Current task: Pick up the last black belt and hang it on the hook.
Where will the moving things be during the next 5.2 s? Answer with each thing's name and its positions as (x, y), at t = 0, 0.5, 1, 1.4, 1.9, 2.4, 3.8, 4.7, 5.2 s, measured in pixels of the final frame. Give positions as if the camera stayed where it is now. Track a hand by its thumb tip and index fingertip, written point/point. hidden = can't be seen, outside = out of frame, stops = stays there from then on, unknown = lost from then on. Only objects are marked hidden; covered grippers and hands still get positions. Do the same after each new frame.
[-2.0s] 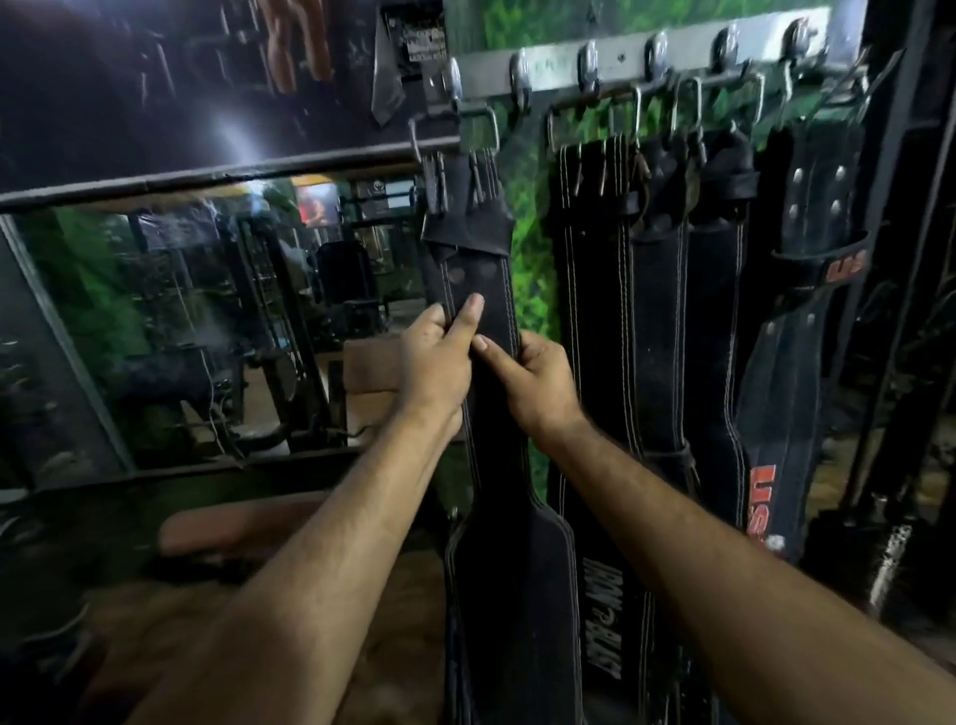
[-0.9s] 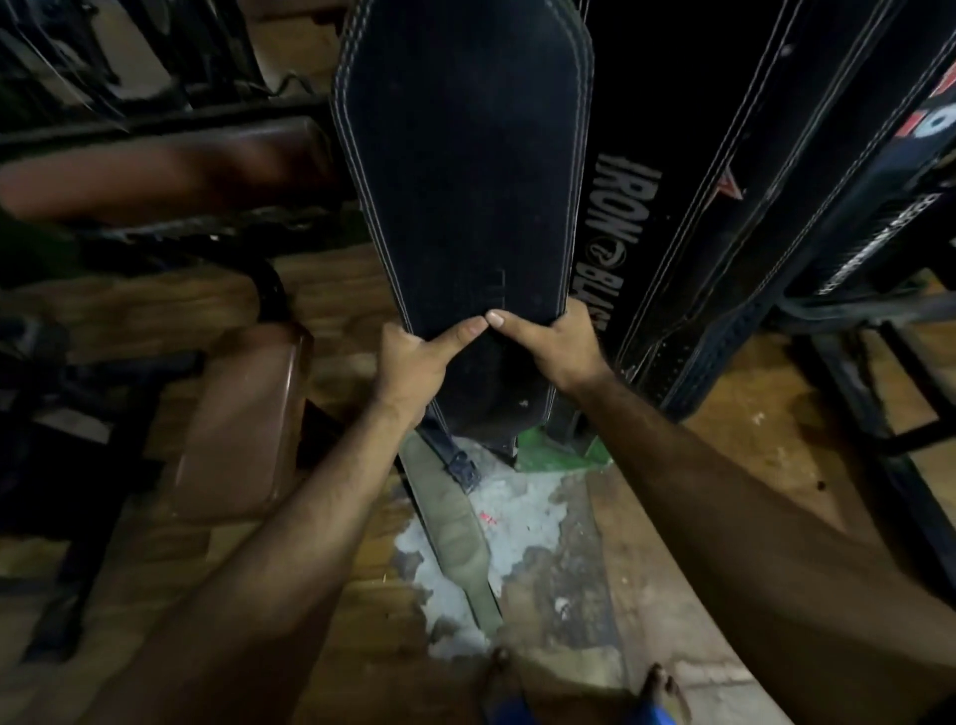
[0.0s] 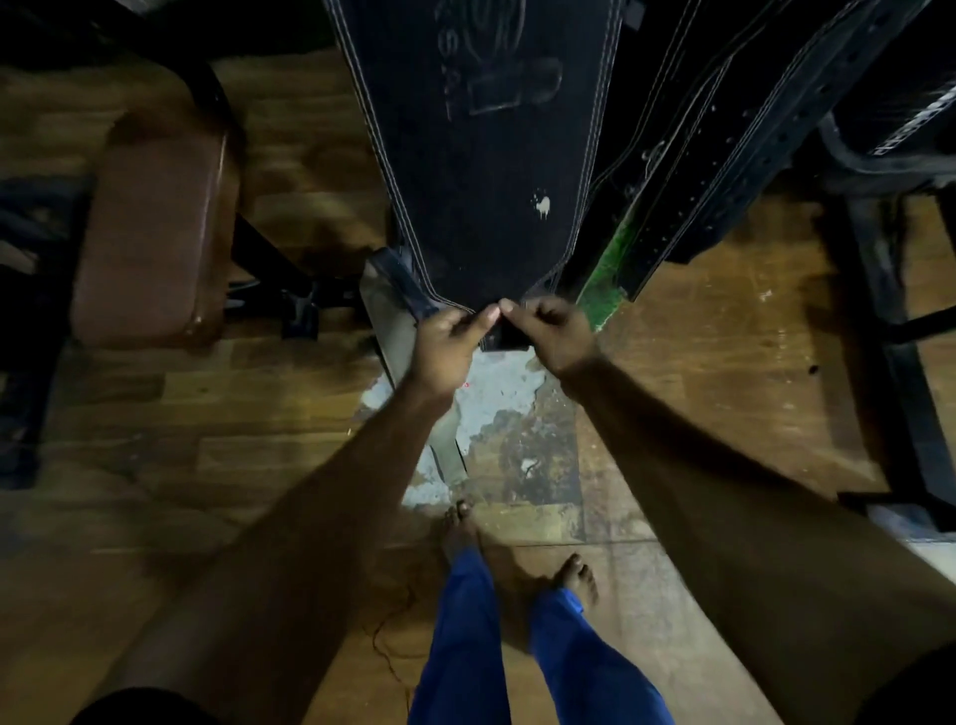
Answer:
black USI Universal weightlifting belt: (400, 344) (400, 344) (400, 344) (400, 400) (377, 408) (352, 432) hidden hidden hidden
left hand: (492, 315)/(493, 309) (473, 426)/(478, 431) (428, 402)/(416, 408) (413, 393)/(401, 395) (431, 420)/(425, 407) (384, 381)/(364, 373) unknown
right hand: (506, 312)/(511, 329) (496, 407)/(501, 416) (431, 412)/(437, 414) (424, 394)/(432, 387) (420, 381)/(417, 384) (431, 384)/(422, 393) (362, 437)/(459, 596) unknown

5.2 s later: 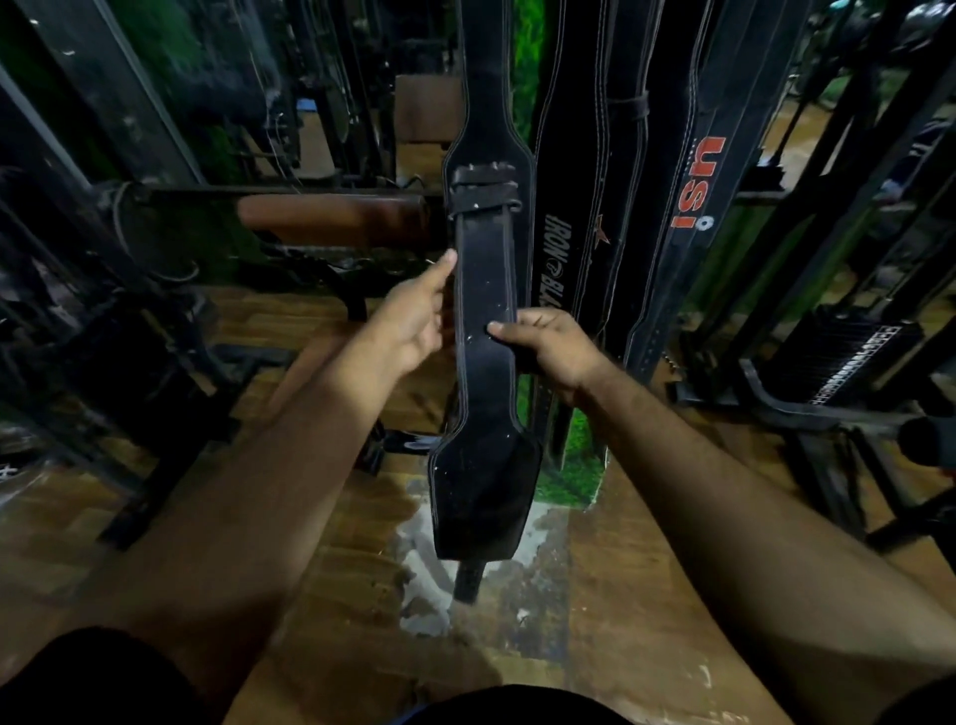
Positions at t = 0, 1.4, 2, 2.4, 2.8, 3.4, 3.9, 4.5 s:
black USI Universal weightlifting belt: (485, 471) (498, 229) (578, 230) (574, 221) (569, 237) (537, 229) (531, 202) (525, 223)
left hand: (458, 256)/(477, 279) outside (578, 156)/(553, 169) outside/(583, 31) (568, 140)/(563, 125) outside outside outside
right hand: (488, 330)/(513, 344) outside outside outside outside (521, 65)/(521, 62) (501, 73)/(505, 58) outside

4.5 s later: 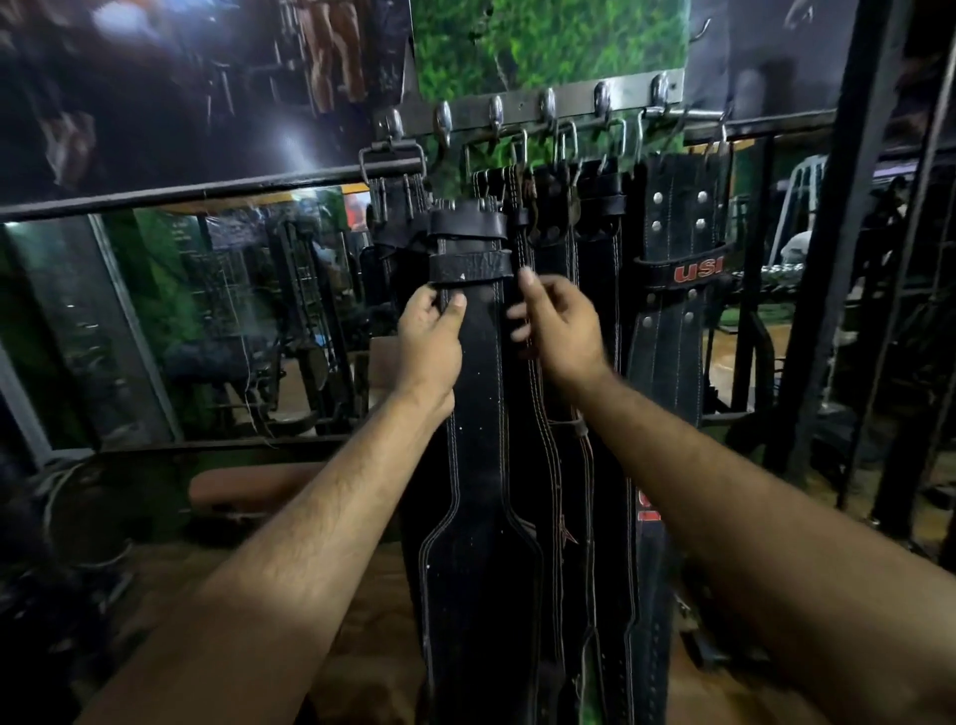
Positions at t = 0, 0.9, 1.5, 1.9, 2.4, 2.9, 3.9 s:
black USI Universal weightlifting belt: (478, 583) (515, 479) (453, 471) (443, 505) (476, 501) (480, 546) (512, 617)
left hand: (461, 301)/(469, 292) (427, 144)/(434, 160) (421, 169)/(420, 195) (452, 312)/(458, 324) (467, 422)/(469, 436) (470, 524)/(469, 507) outside/(492, 720)
right hand: (519, 271)/(512, 289) (457, 148)/(470, 157) (453, 189)/(480, 179) (443, 316)/(459, 338) (469, 431)/(473, 437) (484, 522)/(496, 503) outside

